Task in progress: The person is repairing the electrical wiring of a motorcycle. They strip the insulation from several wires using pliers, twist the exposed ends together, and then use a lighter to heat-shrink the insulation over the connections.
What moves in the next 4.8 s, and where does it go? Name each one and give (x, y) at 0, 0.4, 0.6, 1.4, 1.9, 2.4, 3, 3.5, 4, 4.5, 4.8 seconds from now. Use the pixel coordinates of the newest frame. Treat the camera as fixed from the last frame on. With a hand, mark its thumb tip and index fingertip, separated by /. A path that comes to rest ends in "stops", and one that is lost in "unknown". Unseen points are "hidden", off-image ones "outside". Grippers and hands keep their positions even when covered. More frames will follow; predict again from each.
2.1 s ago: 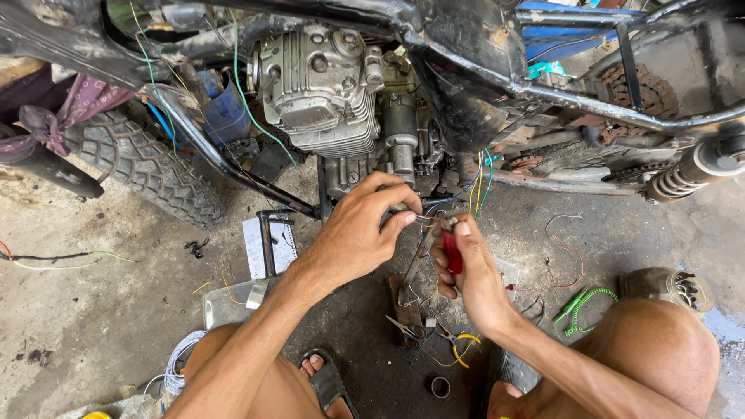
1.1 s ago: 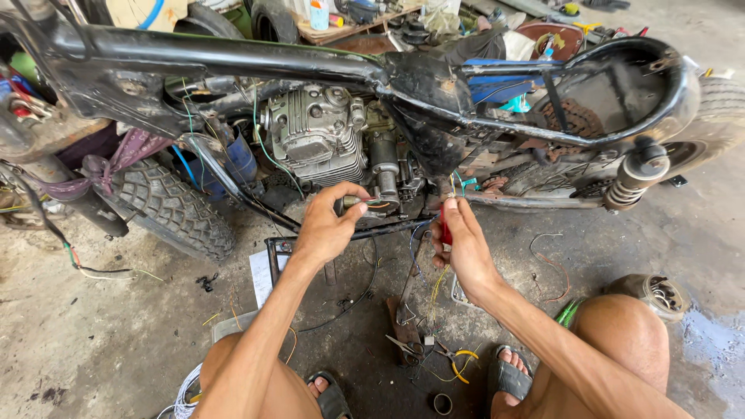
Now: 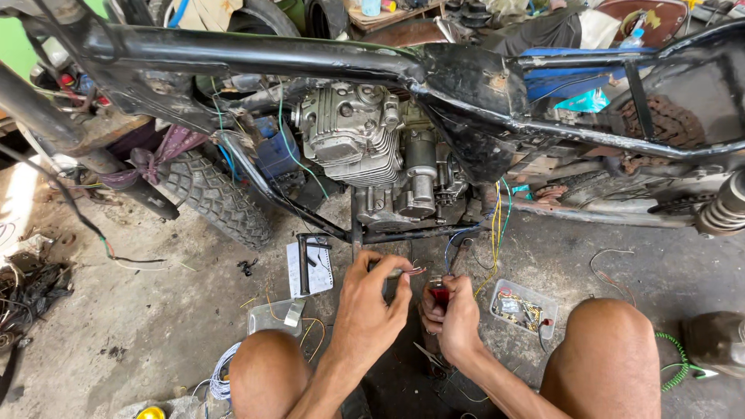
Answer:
red lighter: (440, 297) (435, 301) (434, 300) (435, 303) (436, 303) (435, 305) (434, 302) (435, 298) (437, 298) (461, 279) (445, 288)
dark grey electrical module with short coloured wires: (389, 279) (393, 281) (393, 284) stops
right hand: (449, 281)/(440, 304) (443, 287)/(433, 304) (442, 287)/(430, 302) (442, 290)/(434, 310) (444, 290)/(434, 308) (443, 290)/(432, 307) (442, 289)/(431, 304) (443, 287)/(431, 303) (444, 287)/(431, 301) (442, 284)/(437, 270) (425, 283)/(422, 284)

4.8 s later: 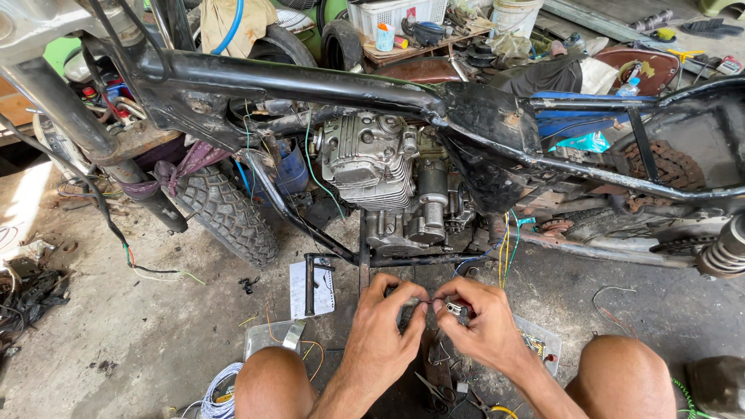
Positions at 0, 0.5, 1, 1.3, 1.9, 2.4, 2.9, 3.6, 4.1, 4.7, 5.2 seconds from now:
red lighter: (459, 312) (478, 291) (593, 254) (526, 281) (458, 325) (461, 324) (460, 326) (463, 327) (506, 299) (491, 325) (540, 287)
dark grey electrical module with short coloured wires: (406, 311) (414, 306) (368, 283) (381, 285) (411, 294) (414, 294) (412, 295) (413, 295) (409, 293) (421, 303) (362, 284)
left hand: (420, 309)/(425, 299) (430, 304)/(435, 296) (386, 277)/(391, 270) (404, 284)/(407, 275) (437, 303)/(444, 294) (440, 304)/(447, 297) (439, 305)/(447, 297) (438, 305)/(447, 297) (434, 302)/(440, 295) (448, 313)/(450, 306) (383, 273)/(382, 263)
right hand: (438, 306)/(436, 307) (448, 295)/(451, 302) (563, 237)/(579, 273) (497, 270)/(501, 292) (466, 309)/(449, 334) (470, 309)/(453, 342) (467, 311)/(452, 337) (470, 312)/(453, 337) (524, 305)/(486, 310) (472, 320)/(467, 316) (511, 279)/(523, 313)

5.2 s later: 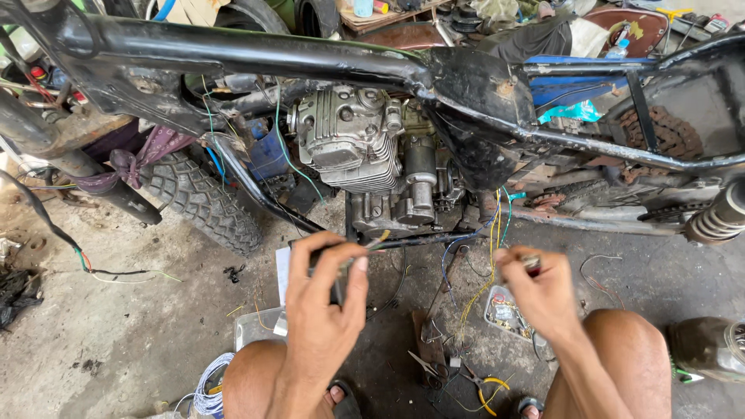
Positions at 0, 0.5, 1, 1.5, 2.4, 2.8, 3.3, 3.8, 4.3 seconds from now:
red lighter: (530, 265) (452, 310) (454, 309) (451, 310) (487, 306) (465, 326) (456, 307) (452, 314) (448, 317)
dark grey electrical module with short coloured wires: (341, 276) (397, 284) (400, 286) (400, 286) (392, 284) (394, 283) (390, 281) (404, 292) (406, 293)
left hand: (363, 263)/(362, 252) (426, 293)/(430, 282) (431, 294)/(436, 285) (432, 294)/(437, 286) (422, 291)/(426, 279) (421, 294)/(423, 281) (412, 287)/(416, 278) (426, 296)/(432, 286) (426, 298)/(435, 286)
right hand: (499, 259)/(512, 292) (457, 290)/(446, 318) (461, 289)/(449, 315) (459, 294)/(447, 311) (457, 295)/(457, 284) (437, 293)/(438, 288) (462, 279)/(447, 314) (462, 301)/(447, 325) (461, 304)/(445, 322)

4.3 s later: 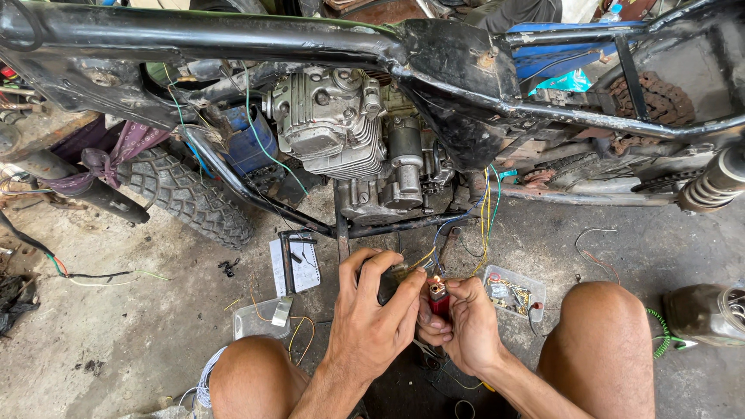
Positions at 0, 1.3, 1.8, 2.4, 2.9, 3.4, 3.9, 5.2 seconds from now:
red lighter: (439, 301) (470, 277) (479, 280) (451, 298) (447, 304) (447, 304) (449, 306) (489, 292)
right hand: (451, 288)/(436, 307) (444, 284)/(439, 288) (440, 292)/(446, 297) (464, 274)/(440, 315) (456, 288)/(441, 302) (456, 289)/(451, 306) (458, 290)/(439, 300) (447, 295)/(451, 301)

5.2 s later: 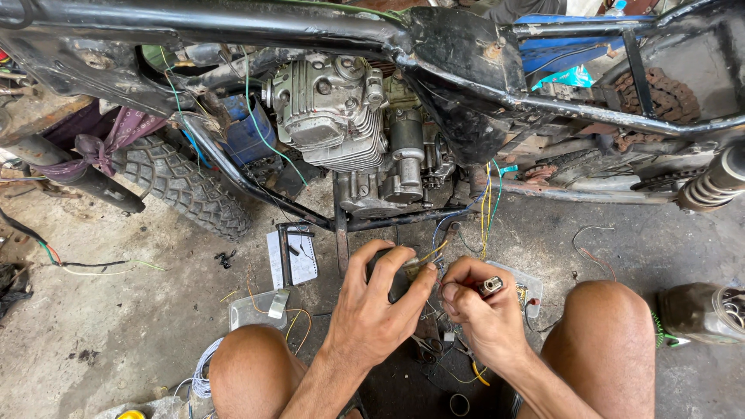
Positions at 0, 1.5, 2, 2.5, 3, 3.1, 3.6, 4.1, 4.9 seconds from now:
red lighter: (488, 287) (487, 323) (440, 300) (444, 300) (444, 299) (444, 300) (446, 299) (446, 299) (489, 286)
dark grey electrical module with short coloured wires: (397, 278) (305, 241) (392, 283) (394, 283) (396, 282) (395, 283) (396, 284) (396, 284) (394, 276)
left hand: (424, 280)/(429, 271) (332, 231)/(328, 227) (421, 282)/(425, 270) (421, 286)/(427, 271) (423, 288)/(429, 272) (422, 287)/(430, 273) (424, 287)/(431, 273) (424, 288)/(431, 274) (420, 280)/(427, 270)
right hand: (446, 291)/(450, 297) (459, 305)/(449, 310) (453, 286)/(435, 289) (455, 285)/(435, 295) (457, 284)/(435, 292) (456, 283)/(433, 286) (458, 282)/(432, 283) (459, 282)/(432, 286) (448, 293)/(450, 296)

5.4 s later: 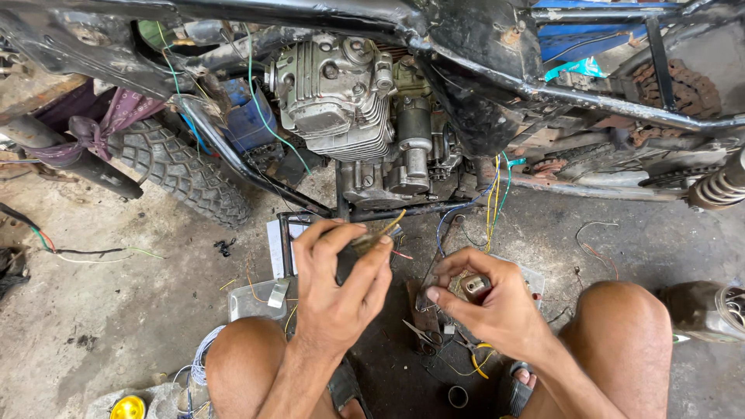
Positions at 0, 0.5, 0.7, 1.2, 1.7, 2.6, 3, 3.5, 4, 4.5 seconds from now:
red lighter: (475, 286) (499, 295) (492, 297) (496, 288) (500, 287) (488, 299) (495, 269) (473, 298) (467, 270) (441, 286)
dark grey electrical module with short coloured wires: (354, 255) (388, 267) (396, 271) (398, 273) (398, 266) (393, 271) (402, 297) (390, 267) (387, 267) (395, 273)
left hand: (383, 249)/(385, 241) (410, 255)/(413, 245) (422, 259)/(425, 254) (422, 264)/(424, 256) (425, 261)/(429, 254) (414, 255)/(423, 254) (419, 263)/(430, 262) (410, 255)/(416, 249) (406, 253)/(410, 247) (413, 260)/(419, 253)
right hand: (430, 293)/(437, 281) (452, 259)/(461, 242) (449, 264)/(471, 224) (447, 269)/(460, 226) (449, 268)/(465, 227) (441, 269)/(456, 238) (446, 268)/(446, 254) (431, 273)/(427, 264) (490, 252)/(438, 271) (452, 271)/(432, 279)

